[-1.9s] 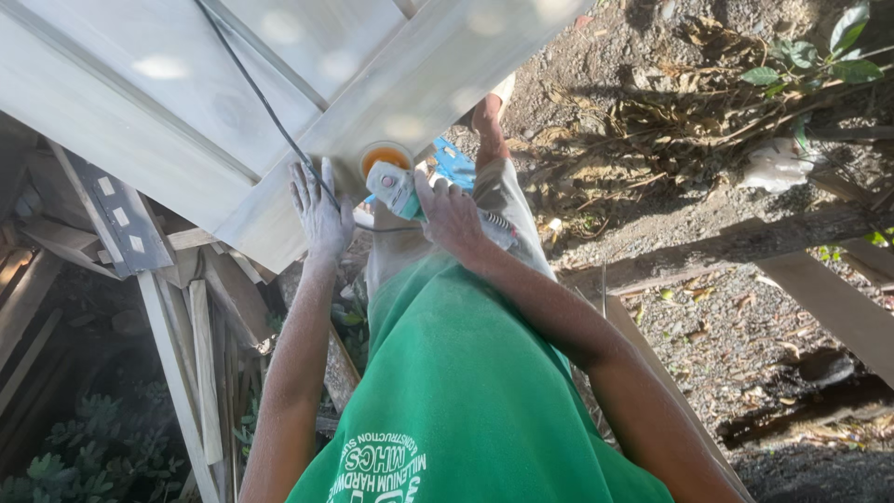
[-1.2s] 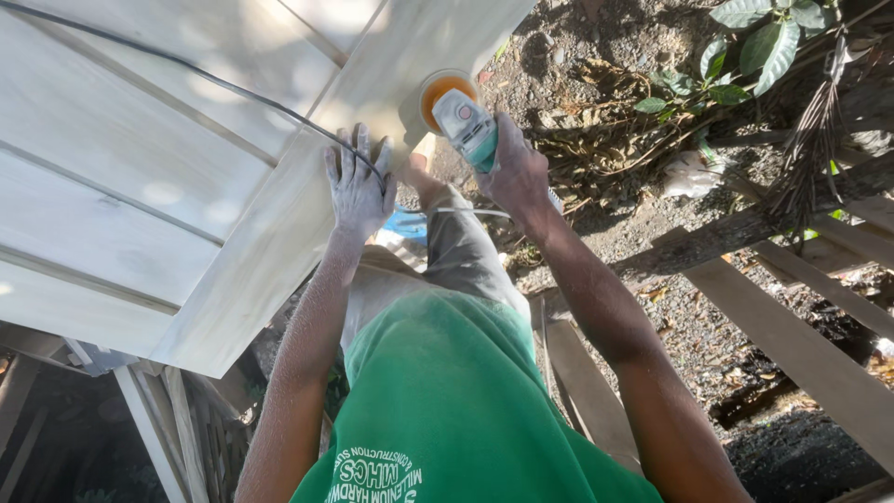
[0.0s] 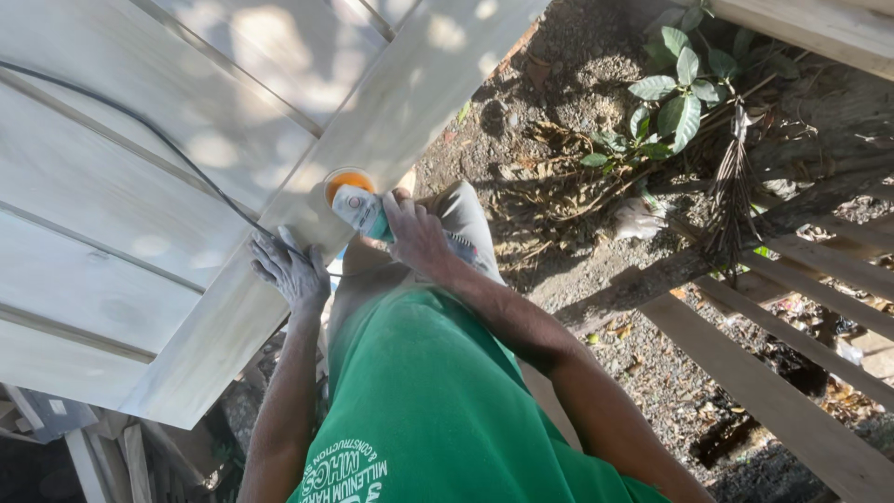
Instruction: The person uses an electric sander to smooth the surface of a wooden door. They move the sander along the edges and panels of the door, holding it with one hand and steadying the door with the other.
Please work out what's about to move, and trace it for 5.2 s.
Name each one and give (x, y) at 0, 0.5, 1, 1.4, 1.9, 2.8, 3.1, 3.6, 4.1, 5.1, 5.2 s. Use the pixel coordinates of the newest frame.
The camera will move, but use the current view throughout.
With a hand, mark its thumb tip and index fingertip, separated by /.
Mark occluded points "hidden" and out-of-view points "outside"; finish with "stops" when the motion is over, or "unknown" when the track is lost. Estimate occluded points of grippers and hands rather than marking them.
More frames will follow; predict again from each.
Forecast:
teal and gray corded electric sander: (377, 219) (522, 61) outside outside (495, 28) (400, 131) (421, 87) outside outside outside outside
left hand: (319, 250)/(282, 229) (430, 140)/(411, 100) outside (455, 76)/(419, 46) (378, 146)/(329, 151) (351, 195)/(304, 188) (376, 156)/(327, 147) outside outside outside outside
right hand: (386, 243)/(389, 194) (518, 82)/(544, 38) outside outside (499, 45)/outside (420, 150)/(401, 94) (443, 106)/(429, 51) outside outside outside outside

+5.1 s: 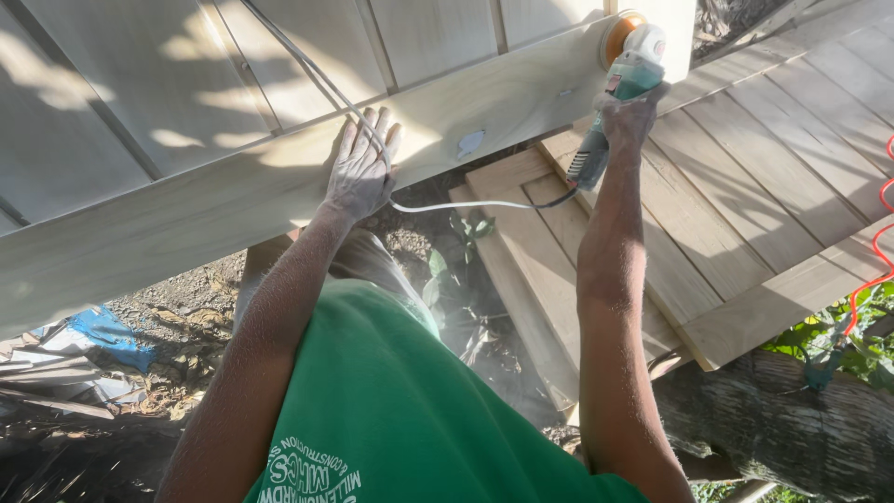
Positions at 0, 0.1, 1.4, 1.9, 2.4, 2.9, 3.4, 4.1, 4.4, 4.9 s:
teal and gray corded electric sander: (626, 84) (587, 103) (179, 267) (346, 213) (543, 134) (667, 72) (648, 69) (632, 89) (688, 75) (693, 91)
left hand: (393, 170)/(395, 126) (363, 187)/(359, 145) (80, 280)/(8, 254) (275, 234)/(256, 191) (396, 173)/(388, 127) (492, 128)/(493, 84) (511, 115)/(512, 68) (517, 108)/(510, 56) stops
right hand: (601, 100)/(655, 80) (564, 123)/(614, 102) (185, 278)/(193, 238) (340, 235)/(368, 203) (524, 151)/(564, 127) (642, 77)/(695, 59) (624, 83)/(672, 61) (617, 108)/(664, 82) (664, 83)/(709, 76) (670, 94)/(712, 94)

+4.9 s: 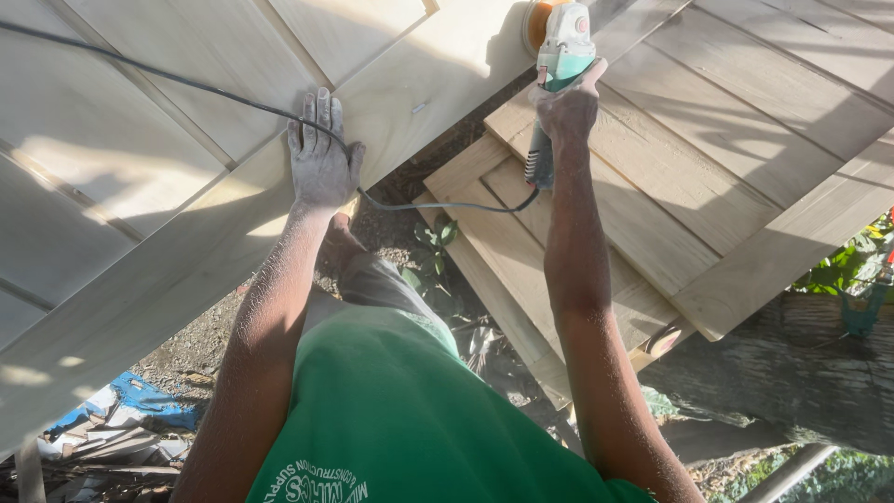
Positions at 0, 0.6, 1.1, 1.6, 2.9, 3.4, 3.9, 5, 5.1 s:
teal and gray corded electric sander: (562, 67) (538, 93) (390, 208) (216, 315) (303, 264) (513, 121) (482, 108) (73, 368) (52, 390)
left hand: (362, 146)/(329, 99) (334, 204)/(300, 167) (255, 258)/(213, 226) (120, 370)/(66, 357) (191, 315)/(149, 285) (318, 206)/(297, 164) (341, 180)/(320, 139) (4, 423)/outside outside
right hand: (537, 78)/(584, 63) (519, 114)/(559, 91) (380, 228)/(407, 199) (217, 333)/(227, 307) (307, 283)/(321, 255) (496, 138)/(536, 113) (466, 124)/(508, 91) (103, 379)/(74, 350) (77, 396)/(45, 369)

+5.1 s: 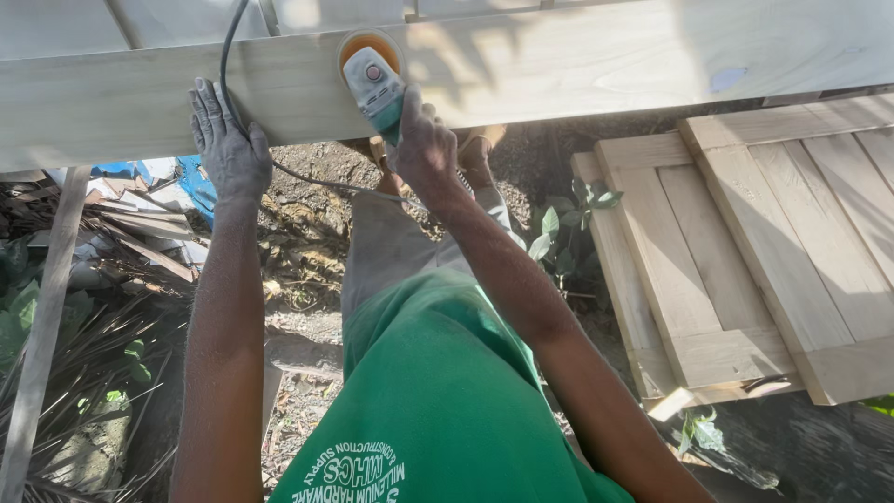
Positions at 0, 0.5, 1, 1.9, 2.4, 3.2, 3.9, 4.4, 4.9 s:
teal and gray corded electric sander: (386, 109) (329, 154) (546, 126) outside outside outside (771, 48) (442, 78) (217, 101)
left hand: (250, 124)/(207, 81) (238, 139)/(199, 100) (425, 122)/(425, 73) (771, 64)/(781, 14) (769, 69)/(792, 15) (714, 68)/(732, 9) (556, 64)/(555, 2) (309, 78)/(277, 17) (107, 101)/(43, 48)
right hand: (388, 131)/(414, 82) (343, 180)/(352, 132) (533, 146)/(581, 118) (886, 102)/outside (866, 91)/outside outside (736, 72)/(803, 44) (436, 111)/(468, 59) (238, 132)/(230, 64)

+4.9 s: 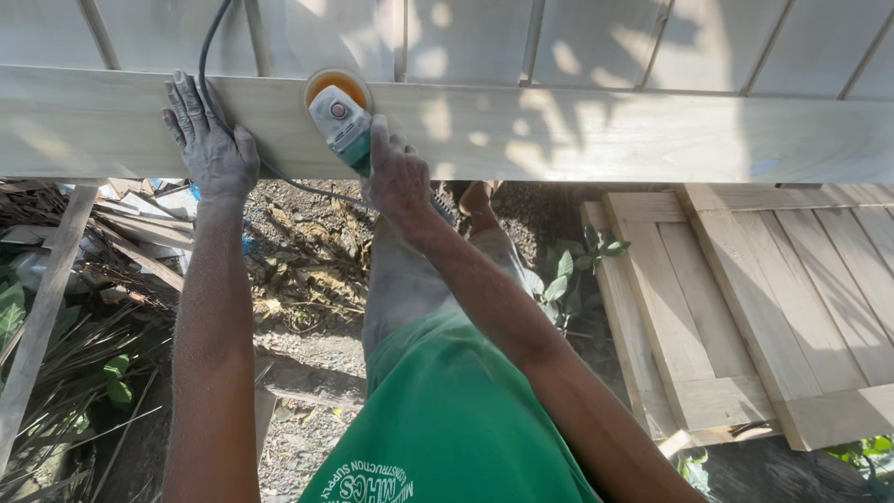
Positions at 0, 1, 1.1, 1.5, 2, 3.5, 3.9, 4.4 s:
teal and gray corded electric sander: (355, 144) (677, 168) (680, 172) (513, 175) (194, 146) (195, 172) (280, 186) (572, 200)
left hand: (236, 129)/(190, 74) (527, 156)/(546, 115) (525, 148)/(543, 112) (293, 137)/(277, 84) (70, 117)/(19, 52) (82, 154)/(58, 89) (175, 163)/(154, 106) (446, 169)/(469, 134)
right hand: (362, 172)/(380, 114) (646, 174)/(699, 171) (651, 179)/(704, 172) (494, 191)/(541, 179) (197, 180)/(226, 129) (199, 200)/(224, 169) (274, 215)/(313, 182) (549, 215)/(594, 205)

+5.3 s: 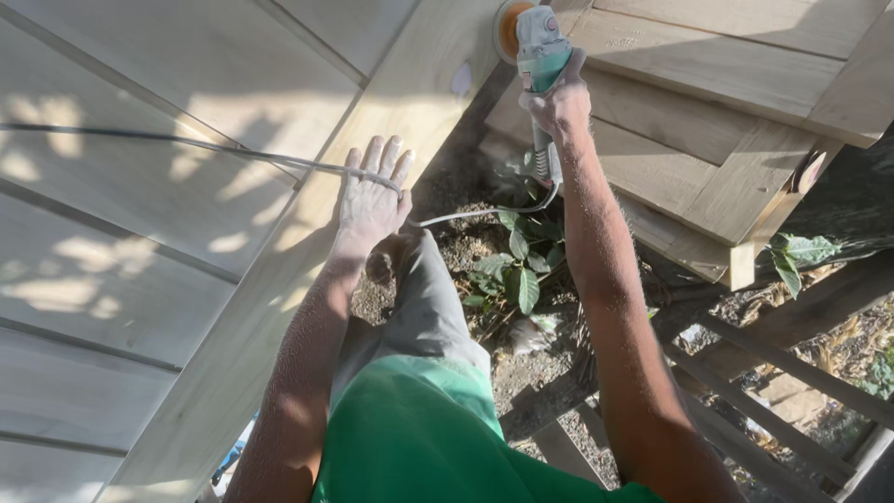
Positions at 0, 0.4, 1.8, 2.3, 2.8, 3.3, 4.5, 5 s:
teal and gray corded electric sander: (545, 67) outside (295, 338) (176, 406) outside outside outside outside
left hand: (406, 193)/(409, 151) (472, 86)/(471, 36) (198, 457)/(169, 456) outside (202, 500)/(188, 491) outside outside outside
right hand: (528, 95)/(566, 60) outside (292, 362)/(288, 304) (143, 422)/(145, 400) outside outside outside outside

